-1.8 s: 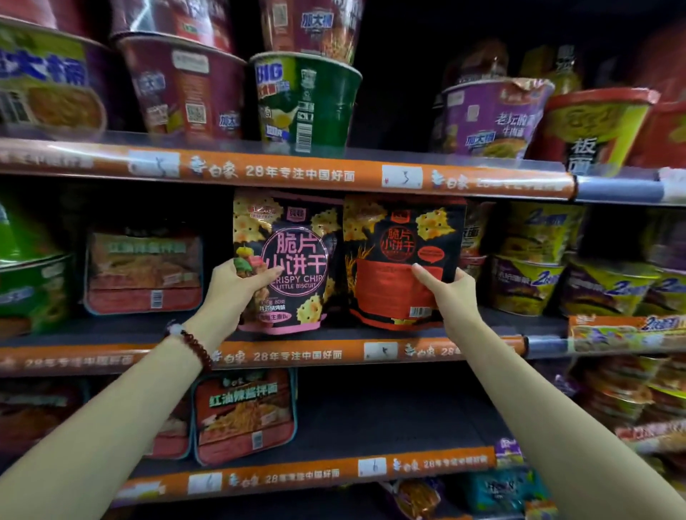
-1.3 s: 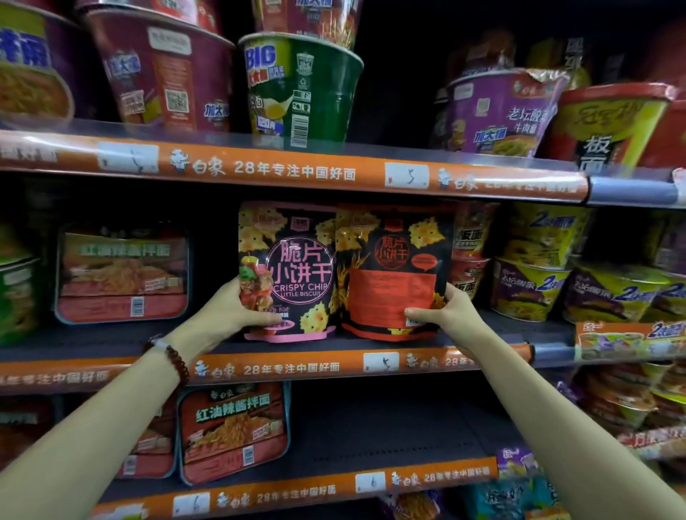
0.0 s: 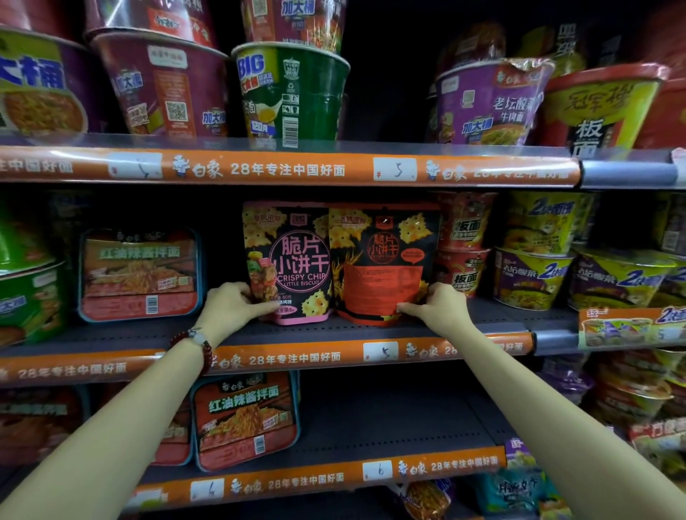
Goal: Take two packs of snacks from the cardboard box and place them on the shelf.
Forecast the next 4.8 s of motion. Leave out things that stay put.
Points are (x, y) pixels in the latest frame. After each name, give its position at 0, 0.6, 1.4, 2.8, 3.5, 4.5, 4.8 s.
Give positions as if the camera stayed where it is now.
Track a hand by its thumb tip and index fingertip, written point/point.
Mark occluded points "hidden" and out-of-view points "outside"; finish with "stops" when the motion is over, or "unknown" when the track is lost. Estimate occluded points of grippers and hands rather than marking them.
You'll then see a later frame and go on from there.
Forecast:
left hand: (281, 304)/(259, 303) (357, 317)/(346, 314) (685, 443)/(665, 437) outside outside outside outside
right hand: (396, 302)/(421, 304) (442, 328)/(448, 314) outside outside outside outside outside

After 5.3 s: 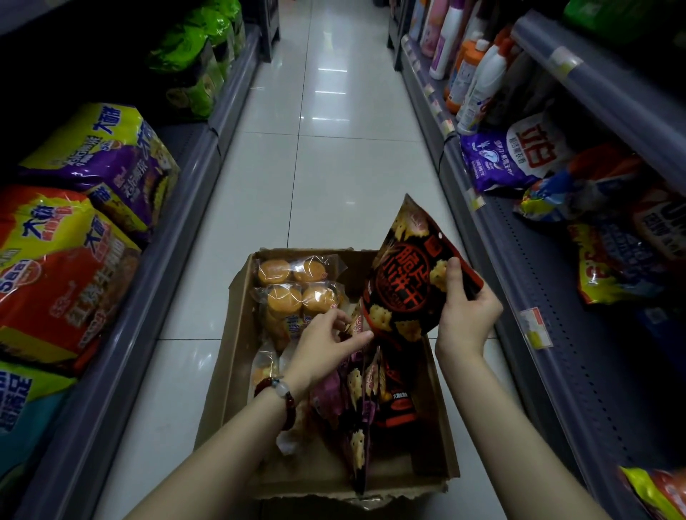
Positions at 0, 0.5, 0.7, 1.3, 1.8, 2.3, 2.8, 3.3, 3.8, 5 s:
pink and black biscuit pouch: (336, 377) (331, 376) (322, 371) (285, 346) (275, 349) (263, 333) (268, 323) (183, 116) hidden hidden
red and black biscuit pouch: (413, 274) (410, 290) (406, 289) (374, 294) (357, 303) (354, 295) (352, 275) (371, 24) hidden hidden
left hand: (369, 334)/(354, 321) (345, 339)/(350, 320) (316, 332)/(339, 326) (290, 325)/(299, 296) (257, 394)/(291, 316) (242, 333)/(234, 319) (255, 316)/(254, 312) (135, 19)/(127, 26) unknown
right hand: (454, 256)/(447, 262) (456, 274)/(447, 279) (454, 271)/(445, 275) (423, 267)/(415, 280) (373, 321)/(387, 289) (374, 306)/(376, 302) (362, 284)/(366, 277) (410, 8)/(409, 54) unknown

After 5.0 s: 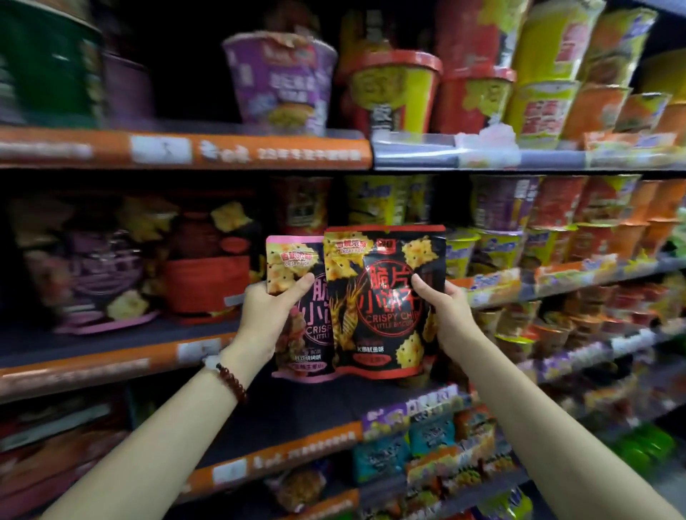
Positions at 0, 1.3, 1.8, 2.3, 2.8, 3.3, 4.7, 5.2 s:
pink and black biscuit pouch: (304, 309) hidden hidden (89, 270) (91, 268) (84, 267) hidden hidden
red and black biscuit pouch: (383, 302) (209, 260) (209, 259) (210, 258) (208, 260) (208, 260) hidden hidden
right hand: (410, 279)/(407, 278) (225, 305)/(231, 265) (210, 298)/(234, 257) (211, 291)/(239, 254) (210, 301)/(236, 270) (227, 311)/(263, 288) outside outside

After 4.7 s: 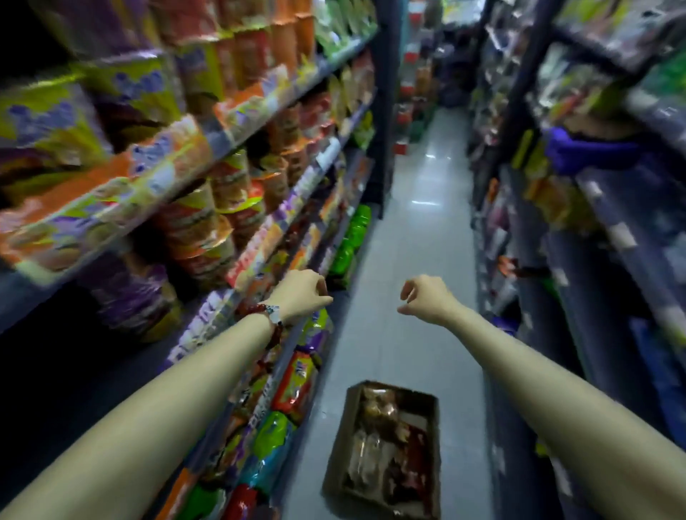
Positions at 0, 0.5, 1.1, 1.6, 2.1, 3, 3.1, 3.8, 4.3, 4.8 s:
pink and black biscuit pouch: (393, 478) (393, 478) (393, 478) (389, 480) (388, 481) (378, 467) (378, 467) (378, 468) (383, 451) (377, 409)
red and black biscuit pouch: (414, 461) (414, 461) (414, 461) (414, 461) (409, 458) (407, 447) (408, 448) (416, 452) (416, 437) (417, 402)
left hand: (328, 299)/(320, 303) (396, 395)/(391, 396) (395, 438)/(391, 431) (397, 455)/(394, 448) (393, 458)/(397, 443) (379, 448)/(384, 436) (378, 447)/(383, 436) (378, 467)/(381, 443) (380, 444)/(387, 430) (377, 407)/(380, 398)
right hand: (400, 309)/(405, 302) (455, 412)/(459, 419) (427, 445)/(429, 449) (418, 441)/(420, 442) (417, 446)/(419, 447) (394, 448)/(411, 436) (394, 450)/(411, 437) (406, 459)/(419, 442) (416, 438)/(418, 428) (417, 403)/(417, 391)

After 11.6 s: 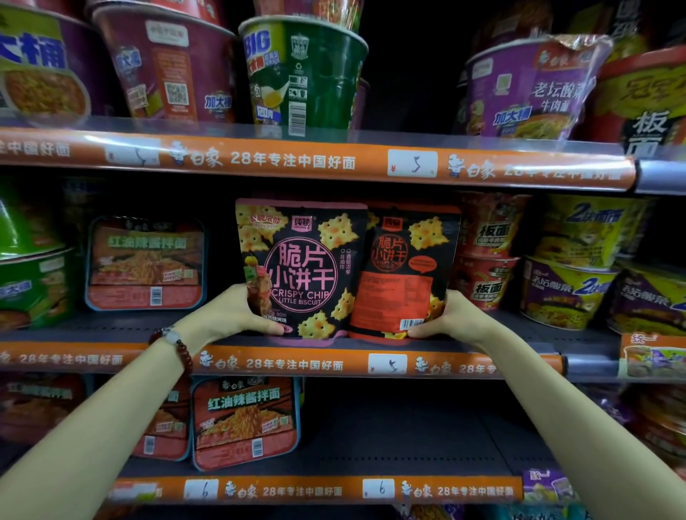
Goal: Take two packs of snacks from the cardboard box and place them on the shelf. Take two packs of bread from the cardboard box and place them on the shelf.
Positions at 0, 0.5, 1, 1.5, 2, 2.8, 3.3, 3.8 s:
left hand: (288, 336)/(283, 300) (291, 327)/(267, 291) (275, 321)/(252, 330) (446, 358)/(437, 348) outside outside outside outside
right hand: (411, 339)/(402, 304) (408, 331)/(412, 310) (419, 335)/(425, 316) (504, 379)/(500, 355) outside outside outside outside

